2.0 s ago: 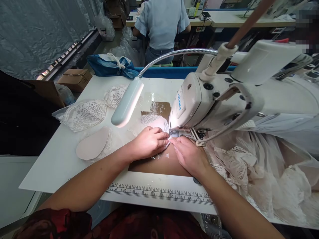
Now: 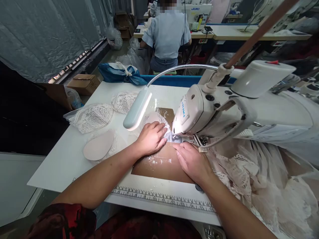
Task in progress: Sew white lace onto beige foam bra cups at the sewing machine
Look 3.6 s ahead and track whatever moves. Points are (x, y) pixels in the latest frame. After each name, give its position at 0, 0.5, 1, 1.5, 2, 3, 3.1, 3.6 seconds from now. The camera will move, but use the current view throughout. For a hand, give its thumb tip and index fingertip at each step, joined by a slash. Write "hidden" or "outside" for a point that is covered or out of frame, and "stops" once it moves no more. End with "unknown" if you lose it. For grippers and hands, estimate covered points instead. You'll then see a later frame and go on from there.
beige foam bra cup with white lace: (157, 125) (152, 127) (150, 134) (168, 178) (169, 176) (169, 172) stops
left hand: (166, 138)/(168, 130) (160, 129)/(157, 126) (150, 130)/(149, 127) (168, 150)/(168, 144) (174, 151)/(175, 141) (173, 144)/(171, 136) (172, 144)/(172, 136) (169, 143)/(171, 134)
right hand: (179, 150)/(172, 145) (180, 151)/(172, 146) (178, 153)/(171, 153) (182, 146)/(170, 148) (175, 151)/(171, 148) (177, 148)/(174, 153) (177, 149)/(174, 153) (177, 151)/(172, 149)

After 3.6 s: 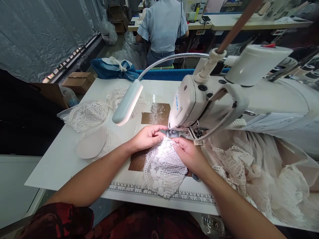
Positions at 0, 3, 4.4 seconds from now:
beige foam bra cup with white lace: (165, 167) (139, 120) (139, 120)
beige foam bra cup with white lace: (92, 144) (150, 173) (162, 159)
left hand: (165, 138)/(168, 129) (159, 165)/(165, 157) (161, 135)/(165, 134)
right hand: (174, 145)/(169, 144) (176, 154)/(172, 155) (173, 151)/(169, 145)

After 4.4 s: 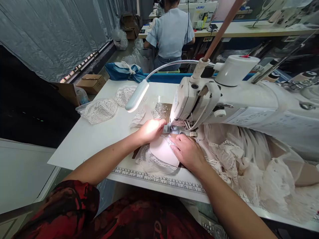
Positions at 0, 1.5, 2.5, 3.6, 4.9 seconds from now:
beige foam bra cup with white lace: (162, 151) (158, 145) (157, 144) (157, 140) (158, 136)
left hand: (163, 130)/(167, 130) (167, 146)/(171, 139) (163, 144)/(170, 137) (165, 142)/(172, 137) (164, 138)/(171, 134)
right hand: (173, 144)/(170, 141) (182, 140)/(173, 135) (178, 142)/(170, 139) (179, 140)/(173, 134) (179, 142)/(171, 136)

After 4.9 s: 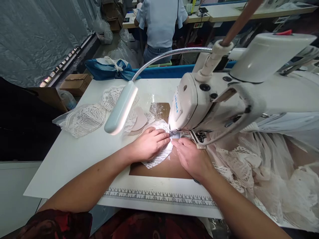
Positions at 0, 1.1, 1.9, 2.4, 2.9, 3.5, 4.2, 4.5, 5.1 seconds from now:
beige foam bra cup with white lace: (157, 143) (154, 135) (155, 132) (154, 132) (153, 130) (151, 127) (153, 146) (151, 145) (151, 140)
left hand: (163, 146)/(171, 140) (161, 149)/(170, 144) (166, 149)/(169, 136) (167, 148)/(169, 135) (164, 146)/(171, 140) (164, 141)/(169, 134) (167, 154)/(168, 146) (166, 155)/(170, 144) (166, 149)/(171, 143)
right hand: (180, 149)/(171, 141) (179, 147)/(168, 141) (180, 148)/(170, 139) (179, 154)/(169, 148) (180, 152)/(170, 146) (181, 147)/(170, 140) (182, 152)/(173, 148) (178, 159)/(174, 159) (178, 156)/(172, 151)

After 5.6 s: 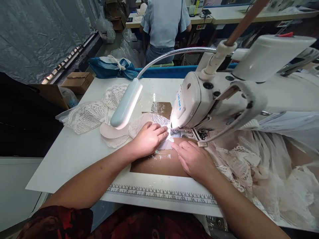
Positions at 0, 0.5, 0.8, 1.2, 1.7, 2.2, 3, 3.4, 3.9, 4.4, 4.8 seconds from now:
beige foam bra cup with white lace: (152, 131) (150, 127) (146, 127) (139, 128) (154, 178) (153, 180) (152, 178) (155, 178) (156, 173) (162, 181) (171, 172)
metal thread snips: hidden hidden hidden (187, 163) (190, 153) (178, 155) (168, 154) (178, 164) (180, 166) (175, 158) (180, 154)
left hand: (162, 139)/(168, 133) (159, 134)/(165, 128) (163, 137)/(163, 125) (152, 132)/(156, 129) (158, 166)/(162, 145) (163, 159)/(159, 158) (166, 159)/(165, 161) (153, 160)/(155, 162) (145, 161)/(152, 157) (154, 155)/(160, 138) (136, 164)/(137, 157)
right hand: (181, 151)/(171, 144) (179, 149)/(170, 141) (182, 154)/(180, 151) (189, 178)/(182, 179) (201, 164)/(189, 150) (180, 157)/(170, 148) (169, 156)/(165, 153) (173, 162)/(171, 163) (176, 164)/(175, 165) (166, 157)/(167, 160) (177, 155)/(174, 151)

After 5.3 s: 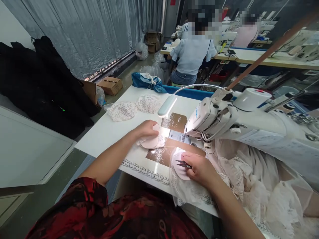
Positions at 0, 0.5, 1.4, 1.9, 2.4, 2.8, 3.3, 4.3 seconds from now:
beige foam bra cup with white lace: (152, 138) (162, 152) (166, 156) (165, 157) (166, 158) (165, 159) (167, 160) (164, 153)
metal thread snips: (184, 165) (182, 148) (184, 148) (175, 148) (178, 147) (174, 147) (182, 149) (182, 146)
left hand: (160, 133)/(159, 130) (165, 141)/(168, 140) (175, 150)/(178, 150) (176, 152)/(171, 155) (175, 149)/(174, 153) (175, 152)/(169, 155) (158, 149)/(164, 148) (152, 134)/(158, 134)
right hand: (190, 168)/(183, 168) (174, 146)/(175, 151) (184, 144)/(177, 143) (177, 150)/(174, 150) (179, 149)/(177, 149) (174, 148)/(173, 150) (176, 150)/(178, 156) (175, 146)/(175, 150)

